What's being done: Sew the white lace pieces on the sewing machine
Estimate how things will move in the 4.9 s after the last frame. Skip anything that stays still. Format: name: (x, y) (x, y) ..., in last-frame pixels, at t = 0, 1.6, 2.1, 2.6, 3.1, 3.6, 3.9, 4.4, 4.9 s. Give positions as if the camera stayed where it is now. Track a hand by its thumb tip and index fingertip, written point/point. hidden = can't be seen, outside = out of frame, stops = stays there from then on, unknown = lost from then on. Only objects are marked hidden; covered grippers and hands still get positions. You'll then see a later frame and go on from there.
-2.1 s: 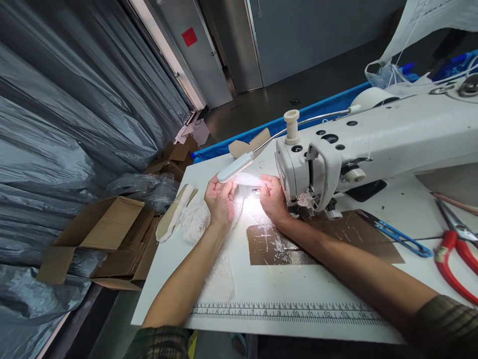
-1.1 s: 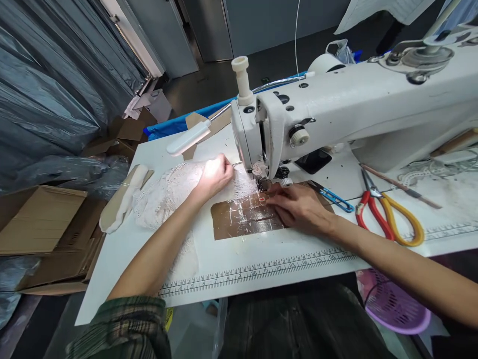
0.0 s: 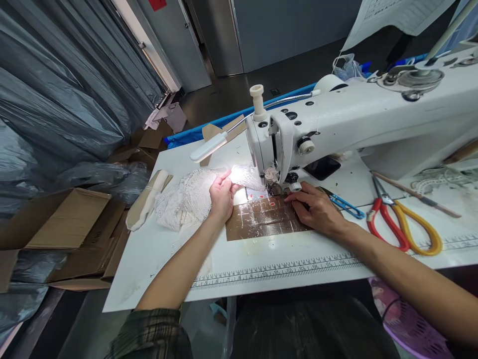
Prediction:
white lace piece: (203, 265) (203, 265) (203, 265) (189, 268) (175, 271) (257, 250) (261, 239) (258, 228) (258, 218)
left hand: (235, 181)/(231, 173) (234, 183)/(235, 169) (240, 163)/(238, 166) unknown
right hand: (295, 202)/(284, 204) (291, 208)/(281, 209) (292, 209)/(281, 210) (292, 207)/(282, 210) (293, 212)/(285, 211) (294, 208)/(284, 212) (294, 207)/(284, 211) (293, 207)/(282, 208) (278, 217)/(273, 214)

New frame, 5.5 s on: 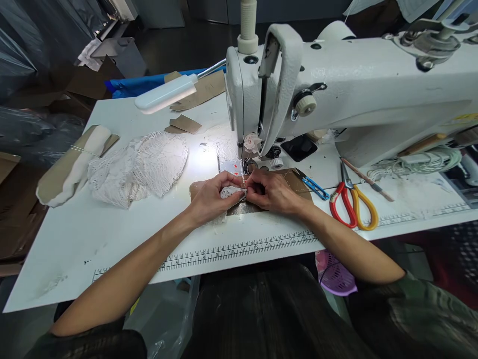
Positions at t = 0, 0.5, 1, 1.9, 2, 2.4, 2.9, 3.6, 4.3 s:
white lace piece: (229, 195) (226, 199) (228, 211) (224, 210) (224, 209) (224, 208) (229, 197) (237, 201) (235, 206)
left hand: (243, 194)/(239, 187) (245, 195)/(242, 183) (244, 211)/(241, 213) (242, 201)/(242, 199) unknown
right hand: (248, 193)/(251, 194) (250, 191)/(252, 190) (254, 207)/(254, 204) (285, 195)/(281, 184) (263, 205)/(257, 188) (243, 203)/(248, 204) (245, 197)/(252, 197) (248, 191)/(253, 194) (248, 215)/(244, 202)

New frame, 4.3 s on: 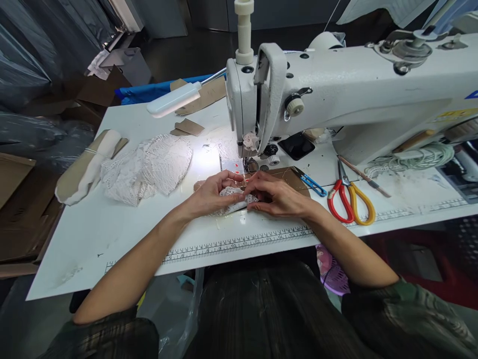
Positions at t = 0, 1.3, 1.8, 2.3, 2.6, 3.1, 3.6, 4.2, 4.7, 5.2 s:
white lace piece: (235, 199) (207, 231) (230, 222) (238, 208) (238, 208) (239, 212) (245, 211) (245, 216) (250, 222) (239, 226)
left hand: (245, 198)/(242, 184) (230, 221)/(218, 224) (247, 207)/(239, 208) (246, 191)/(238, 194) (246, 194)/(240, 196) (245, 198)/(238, 197) (240, 199)/(240, 205) (244, 203)/(245, 208) (251, 207)/(250, 205) (243, 209)/(242, 209)
right hand: (248, 210)/(244, 198) (269, 197)/(264, 198) (243, 209)/(245, 211) (245, 194)/(250, 199) (250, 191)/(253, 199) (246, 198)/(246, 199) (252, 193)/(253, 194) (246, 197)/(250, 200) (257, 193)/(260, 199) (256, 214)/(255, 196)

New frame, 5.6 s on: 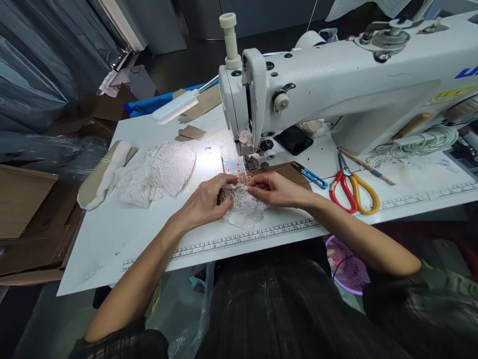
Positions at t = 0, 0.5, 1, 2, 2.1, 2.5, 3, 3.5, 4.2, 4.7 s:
white lace piece: (243, 205) (236, 198) (237, 198) (239, 201) (237, 204) (238, 209) (237, 213) (225, 203) (238, 192) (235, 205)
left hand: (228, 195)/(237, 184) (227, 181)/(226, 181) (239, 187)/(229, 176) (244, 189)/(241, 188) (245, 187)/(243, 191) (240, 200)/(235, 204) (246, 199)/(241, 210) (223, 186)/(224, 186) (243, 192)/(239, 182) (235, 185)/(236, 189)
right hand: (246, 192)/(249, 199) (243, 185)/(248, 187) (242, 187)/(241, 179) (247, 179)/(248, 181) (245, 182)/(247, 184) (260, 193)/(259, 195) (242, 195)/(244, 197) (271, 196)/(269, 198) (253, 206)/(248, 182) (240, 202)/(246, 206)

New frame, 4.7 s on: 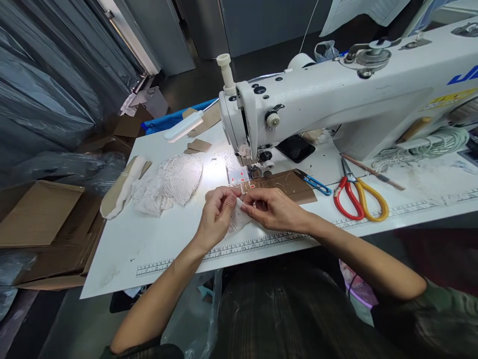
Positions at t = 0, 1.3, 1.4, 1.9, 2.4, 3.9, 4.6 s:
white lace piece: (238, 213) (243, 219) (237, 215) (235, 200) (241, 200) (236, 194) (237, 197)
left hand: (238, 195)/(239, 197) (242, 216)/(244, 207) (231, 207)/(233, 201) (253, 224)/(256, 218) (243, 196)/(248, 183) (244, 207)/(246, 207) (245, 209)/(247, 207)
right hand: (243, 210)/(249, 214) (269, 194)/(275, 201) (302, 214)/(307, 222) (267, 199)/(258, 187) (310, 293)/(307, 292) (252, 216)/(254, 210) (259, 189)/(252, 186)

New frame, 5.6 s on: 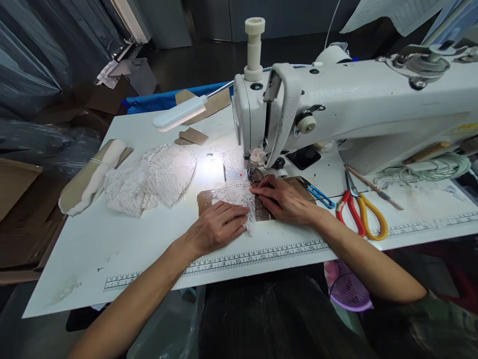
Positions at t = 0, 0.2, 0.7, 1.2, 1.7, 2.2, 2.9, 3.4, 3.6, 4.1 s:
white lace piece: (235, 199) (233, 201) (234, 203) (236, 201) (235, 203) (234, 202) (239, 209) (238, 210) (239, 210) (238, 218)
left hand: (246, 226)/(248, 223) (244, 230)/(248, 227) (242, 229)/(246, 231) (244, 228)/(249, 229) (246, 230)/(250, 230) (246, 231)/(250, 231) (235, 206)/(233, 199) (231, 193)/(227, 197) (232, 195)/(231, 191) (244, 209)/(247, 196)
right hand: (261, 199)/(248, 191) (259, 196)/(244, 187) (260, 197)/(244, 187) (266, 195)/(251, 186) (262, 204)/(248, 199) (263, 213)/(246, 210) stops

